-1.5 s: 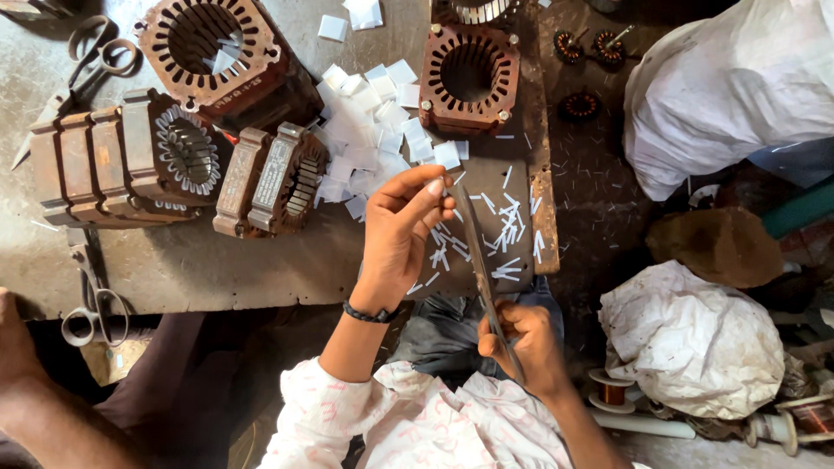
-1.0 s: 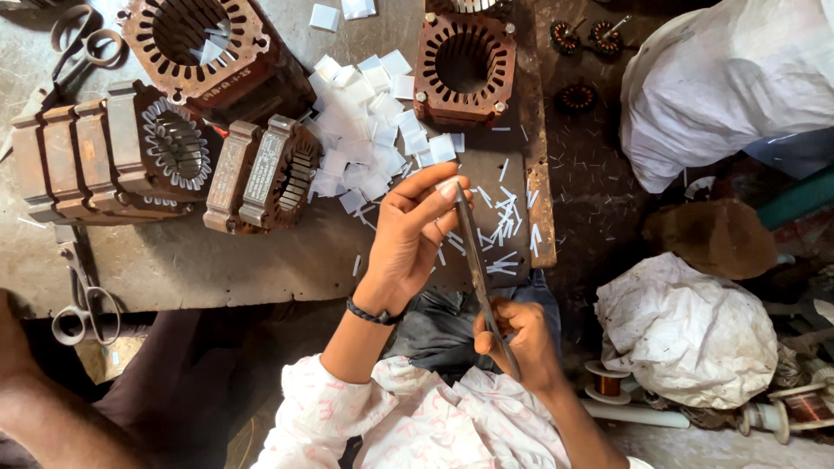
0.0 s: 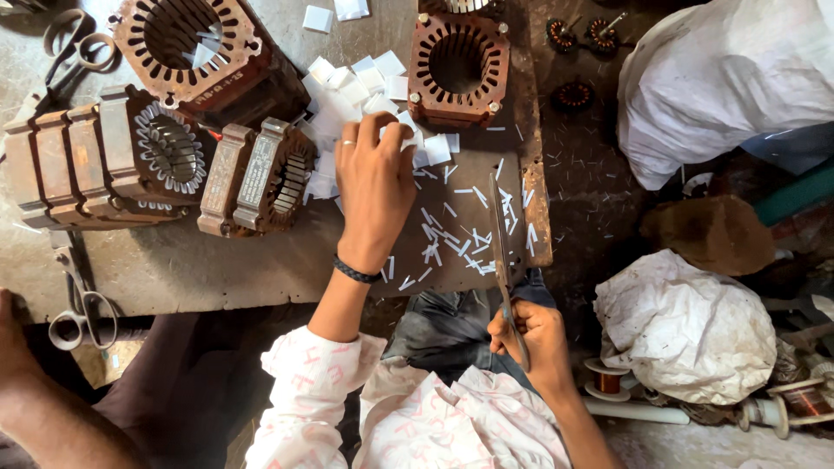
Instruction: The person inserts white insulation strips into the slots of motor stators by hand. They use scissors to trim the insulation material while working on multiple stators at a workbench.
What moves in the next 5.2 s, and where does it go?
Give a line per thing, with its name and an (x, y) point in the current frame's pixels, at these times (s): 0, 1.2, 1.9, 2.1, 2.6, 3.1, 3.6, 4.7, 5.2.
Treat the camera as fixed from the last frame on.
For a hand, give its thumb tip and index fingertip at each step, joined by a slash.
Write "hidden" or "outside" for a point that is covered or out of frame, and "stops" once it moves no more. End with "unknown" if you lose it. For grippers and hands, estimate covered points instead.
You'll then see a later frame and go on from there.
large dark metal scissors: (504, 280) (475, 283) (487, 281) (484, 280) (469, 282) (476, 283) (504, 276) (505, 275) (493, 279)
small white insulation square: (407, 130) (441, 172) (431, 178) (433, 183) (430, 182) (446, 193) hidden hidden hidden
small white insulation square: hidden hidden hidden hidden hidden hidden hidden (427, 145) (446, 172)
left hand: (406, 150)/(405, 133) (436, 175)/(438, 154) (425, 176)/(424, 169) (422, 181)/(429, 169) (425, 184)/(428, 166) (443, 196)/(447, 178) (415, 168)/(415, 143) (421, 146)/(428, 127) (438, 177)/(446, 161)
right hand: (489, 319)/(494, 332) (472, 342)/(478, 333) (472, 325)/(484, 333) (472, 334)/(485, 333) (468, 347)/(474, 338) (465, 328)/(475, 338) (488, 319)/(495, 328) (489, 315)/(494, 325) (481, 338)/(491, 332)

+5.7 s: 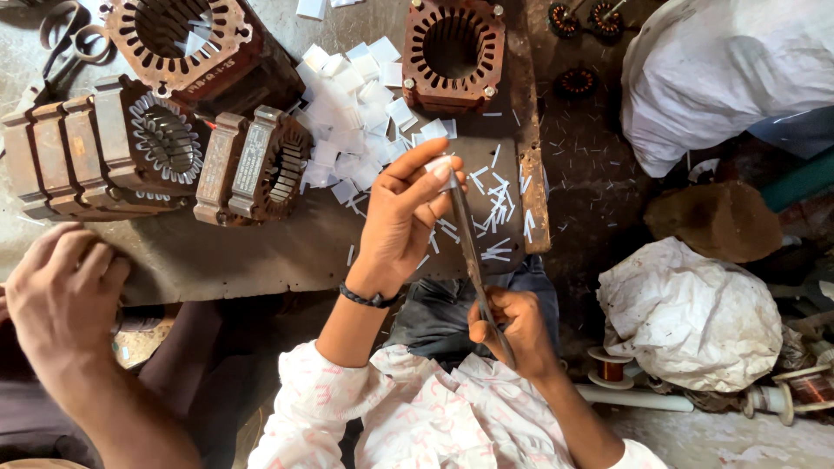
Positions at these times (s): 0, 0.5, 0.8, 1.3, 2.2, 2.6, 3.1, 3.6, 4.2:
large dark metal scissors: (473, 271) (477, 269) (493, 265) (484, 271) (478, 270) (510, 261) (505, 264) (493, 264) (486, 267)
small white insulation square: (434, 130) (434, 130) (434, 130) (434, 130) (434, 130) (434, 130) (447, 132) (454, 169) (453, 168)
left hand: (441, 171)/(444, 145) (448, 178)/(453, 160) (432, 168)/(435, 157) (432, 166)/(437, 147) (443, 183)/(447, 162) (420, 138)/(418, 119) (444, 139)/(443, 122) (442, 164)/(450, 146) (440, 164)/(446, 148)
right hand: (472, 336)/(477, 326) (469, 315)/(478, 327) (478, 317)/(490, 322) (475, 334)/(484, 324) (470, 316)/(481, 325) (494, 308)/(501, 318) (491, 310)/(498, 319) (479, 325)/(491, 319) (478, 331)/(486, 322)

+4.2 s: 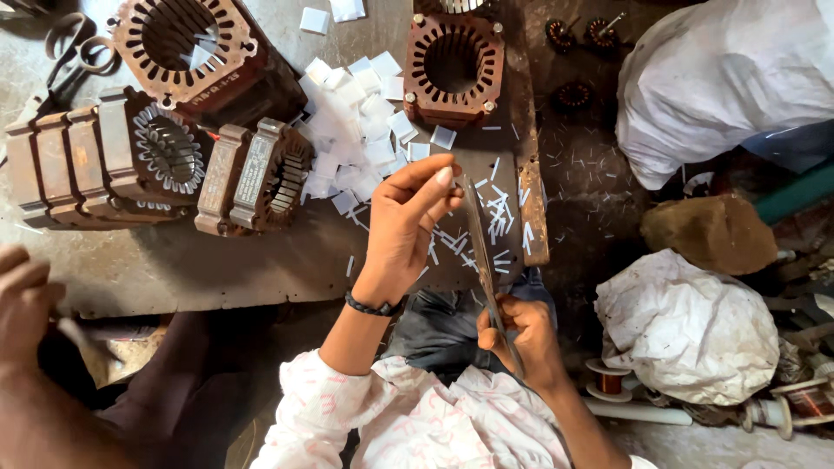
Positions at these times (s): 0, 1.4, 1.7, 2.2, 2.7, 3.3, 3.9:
large dark metal scissors: (486, 278) (491, 271) (486, 275) (478, 278) (481, 274) (510, 266) (507, 269)
small white insulation square: (453, 180) (434, 178) (443, 179) (450, 179) (444, 176) hidden hidden
small white insulation square: (418, 151) (418, 151) (418, 151) (418, 151) (418, 151) (446, 196) (432, 267)
left hand: (441, 177)/(447, 161) (424, 173)/(433, 165) (432, 178)/(440, 162) (446, 180)/(449, 159) (435, 177)/(439, 159) (464, 231)/(447, 196) (417, 279)/(432, 257)
right hand: (479, 342)/(487, 333) (481, 322)/(492, 329) (478, 337)/(487, 330) (474, 344)/(483, 334) (474, 322)/(482, 331) (496, 315)/(501, 328) (490, 318)/(500, 331)

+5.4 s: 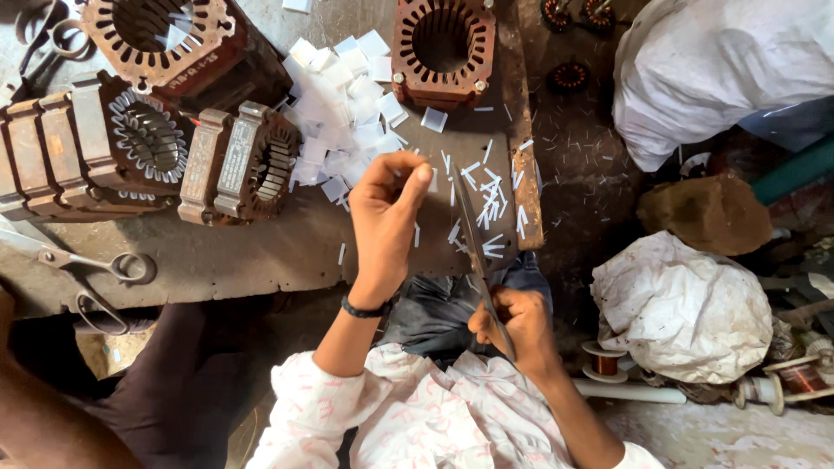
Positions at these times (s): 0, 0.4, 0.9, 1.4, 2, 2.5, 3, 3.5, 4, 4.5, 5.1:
large dark metal scissors: (477, 266) (479, 271) (464, 279) (471, 271) (509, 258) (504, 260) (495, 264) (473, 272) (486, 270) (488, 268) (473, 271)
small white insulation square: (434, 120) (434, 120) (434, 120) (434, 120) (443, 118) (426, 254) (417, 198) (434, 168) (461, 179) (437, 180) (433, 170)
left hand: (426, 172)/(424, 166) (418, 182)/(425, 165) (415, 175)/(418, 152) (438, 187)/(442, 167) (470, 164)/(458, 125) (427, 286)/(434, 261) (413, 198)/(418, 181) (427, 170)/(429, 145) (461, 183)/(464, 160) (430, 170)/(429, 160) (421, 170)/(426, 154)
right hand: (470, 316)/(477, 325) (473, 330)/(482, 327) (466, 339)/(473, 331) (462, 319)/(471, 329) (492, 306)/(498, 319) (488, 309)/(495, 323) (476, 315)/(488, 325) (474, 340)/(479, 329) (475, 332)/(484, 324) (477, 317)/(485, 325) (471, 340)/(478, 328)

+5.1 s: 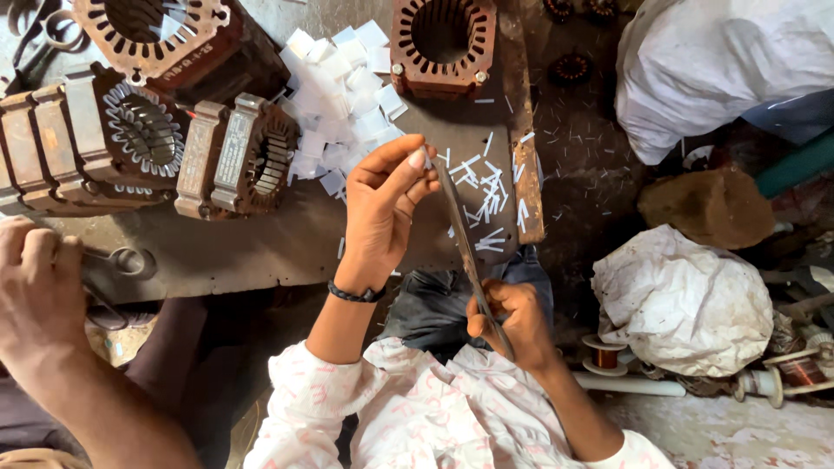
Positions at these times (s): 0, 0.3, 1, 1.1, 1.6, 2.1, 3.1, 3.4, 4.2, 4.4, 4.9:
large dark metal scissors: (469, 262) (467, 263) (473, 259) (480, 258) (493, 256) (495, 255) (476, 258) (470, 262) (476, 261) (475, 257) (486, 254)
small white insulation square: hidden hidden hidden hidden (396, 100) (409, 108) (434, 157) (426, 152) (447, 164) (444, 170) (425, 160)
left hand: (415, 159)/(421, 143) (420, 160)/(424, 140) (423, 168)/(426, 147) (384, 148)/(387, 129) (407, 131)/(402, 111) (404, 112)/(403, 88) (425, 155)/(430, 138) (414, 153)/(423, 131) (444, 167)/(449, 142) (447, 171)/(451, 150) (417, 156)/(425, 145)
right hand: (467, 330)/(474, 319) (468, 331)/(473, 320) (467, 306)/(476, 316) (472, 306)/(480, 315) (481, 303)/(488, 309) (482, 301)/(488, 309) (472, 324)/(481, 316) (468, 329)/(476, 319) (472, 324)/(479, 314) (466, 312)/(478, 315) (473, 307)/(484, 316)

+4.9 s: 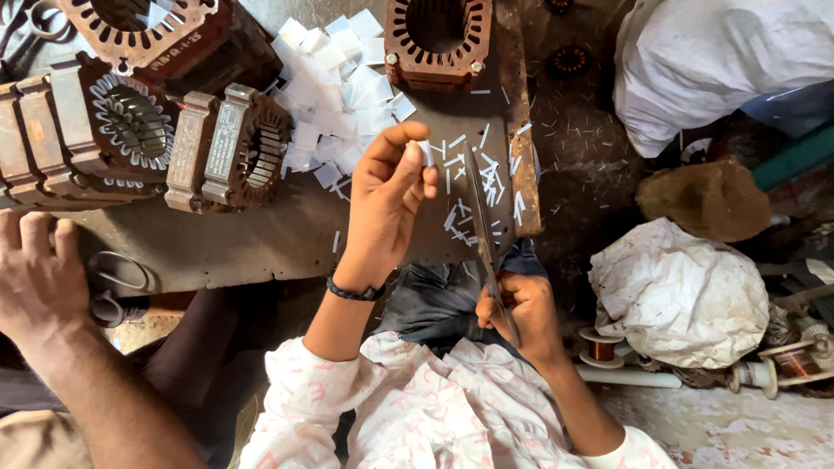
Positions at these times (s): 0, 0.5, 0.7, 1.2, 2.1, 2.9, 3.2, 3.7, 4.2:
large dark metal scissors: (486, 249) (470, 252) (468, 256) (474, 254) (506, 245) (477, 244) (470, 249) (466, 255) (478, 260)
small white insulation square: (424, 152) (430, 151) (431, 151) (441, 165) hidden hidden hidden hidden hidden
small white insulation square: (401, 107) (401, 107) (401, 107) (401, 107) (446, 201) (419, 154) (426, 150) (430, 150) (446, 159)
left hand: (415, 149)/(423, 138) (419, 152)/(423, 128) (429, 154)/(433, 130) (443, 169)/(446, 147) (471, 244)/(453, 203) (408, 159)/(415, 140) (413, 152)/(415, 131) (423, 150)/(425, 124) (443, 162)/(446, 139)
right hand: (472, 302)/(484, 311) (470, 324)/(477, 312) (468, 325)/(477, 312) (465, 303)/(474, 314) (492, 291)/(500, 307) (465, 310)/(480, 304) (465, 321)/(476, 308) (467, 326)/(474, 314) (470, 326)/(477, 314)

